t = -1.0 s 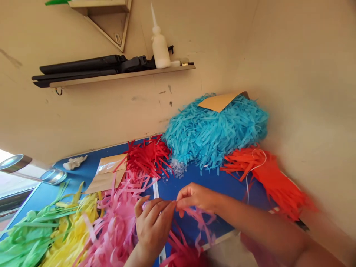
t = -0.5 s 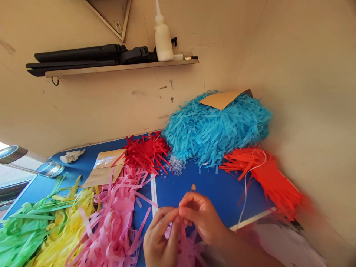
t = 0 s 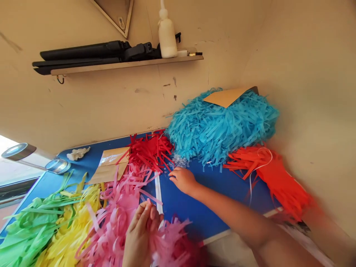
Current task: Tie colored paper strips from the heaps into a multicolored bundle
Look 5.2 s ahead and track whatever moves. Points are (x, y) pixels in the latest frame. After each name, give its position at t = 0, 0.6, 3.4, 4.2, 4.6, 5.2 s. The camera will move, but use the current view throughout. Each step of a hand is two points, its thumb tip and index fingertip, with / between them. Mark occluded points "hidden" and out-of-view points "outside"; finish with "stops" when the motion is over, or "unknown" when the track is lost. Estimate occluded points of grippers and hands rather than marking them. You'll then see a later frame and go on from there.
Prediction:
pink paper strip tassel: (167, 239) (171, 229) hidden (184, 237) (187, 239) (187, 240)
white string: (253, 171) (253, 171) (253, 179) (229, 200) stops
left hand: (153, 205)/(153, 210) (171, 200)/(173, 206) unknown
right hand: (170, 179)/(169, 178) (175, 200)/(176, 201) (269, 145)/(264, 147) (185, 209)/(187, 218) (187, 211)/(187, 219) (192, 210)/(193, 215)

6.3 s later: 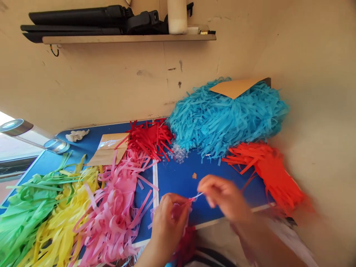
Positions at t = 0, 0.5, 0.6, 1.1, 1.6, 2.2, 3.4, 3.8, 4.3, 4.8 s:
pink paper strip tassel: (181, 214) (162, 233) (160, 225) (140, 244) stops
left hand: (186, 202)/(187, 202) (200, 250)/(198, 251) (179, 235)/(178, 231) (64, 233)/(74, 219) (64, 231)/(70, 226) (55, 234)/(55, 235) (78, 216)/(73, 221) (72, 218)/(77, 218) (66, 220)/(72, 221) (75, 214)/(73, 218)

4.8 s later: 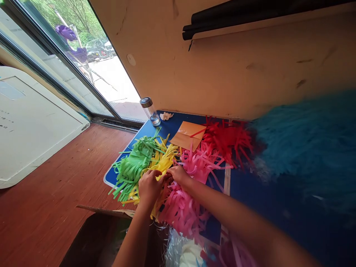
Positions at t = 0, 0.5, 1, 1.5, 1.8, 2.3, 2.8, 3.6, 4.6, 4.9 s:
left hand: (163, 174)/(161, 175) (161, 173)/(161, 176) (164, 176)/(162, 177) (163, 177)/(161, 180) (162, 177)/(161, 182) (166, 178)/(165, 180) (162, 178)/(162, 181) (160, 173)/(157, 180) (162, 181)/(162, 183) (162, 181)/(160, 183)
right hand: (164, 167)/(163, 174) (164, 169)/(162, 175) (173, 173)/(168, 169) (174, 173)/(170, 171) (174, 172)/(170, 173) (173, 177)/(170, 178) (173, 178)/(169, 175) (171, 177)/(168, 173) (175, 177)/(172, 174) (175, 177)/(171, 175)

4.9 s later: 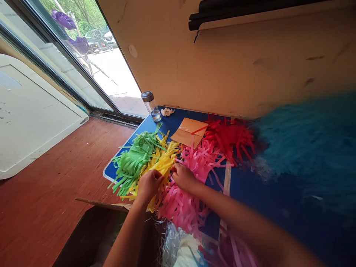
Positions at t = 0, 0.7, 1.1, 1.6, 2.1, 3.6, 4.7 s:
yellow fringed paper sheet: (164, 168) (162, 167) (162, 168) (162, 166) (154, 167) (264, 198) (266, 199)
left hand: (162, 177)/(160, 179) (165, 172)/(159, 177) (163, 172)/(163, 174) (161, 170)/(160, 173) (139, 147)/(138, 148) (253, 204)/(265, 208) (257, 213)/(269, 214)
right hand: (175, 173)/(171, 171) (172, 173)/(169, 169) (173, 172)/(169, 167) (170, 175)/(166, 169) (167, 180)/(169, 176) outside (289, 220)/(289, 200)

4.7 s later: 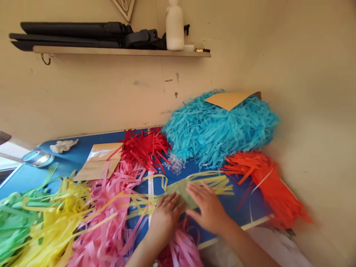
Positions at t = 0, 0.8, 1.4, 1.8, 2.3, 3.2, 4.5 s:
yellow fringed paper sheet: (179, 193) (177, 196) (176, 194) (176, 194) (181, 192) (175, 190) (172, 190)
left hand: (177, 210)/(185, 204) (172, 205)/(176, 204) (162, 195)/(162, 201) (164, 194)/(165, 193) (174, 206)/(178, 197) (165, 190)/(164, 196) (168, 192)/(172, 193)
right hand: (192, 201)/(190, 184) (186, 201)/(187, 205) (186, 186)/(187, 189) (186, 185)/(188, 188) (187, 198)/(187, 199) (183, 184)/(188, 188) (178, 190)/(179, 188)

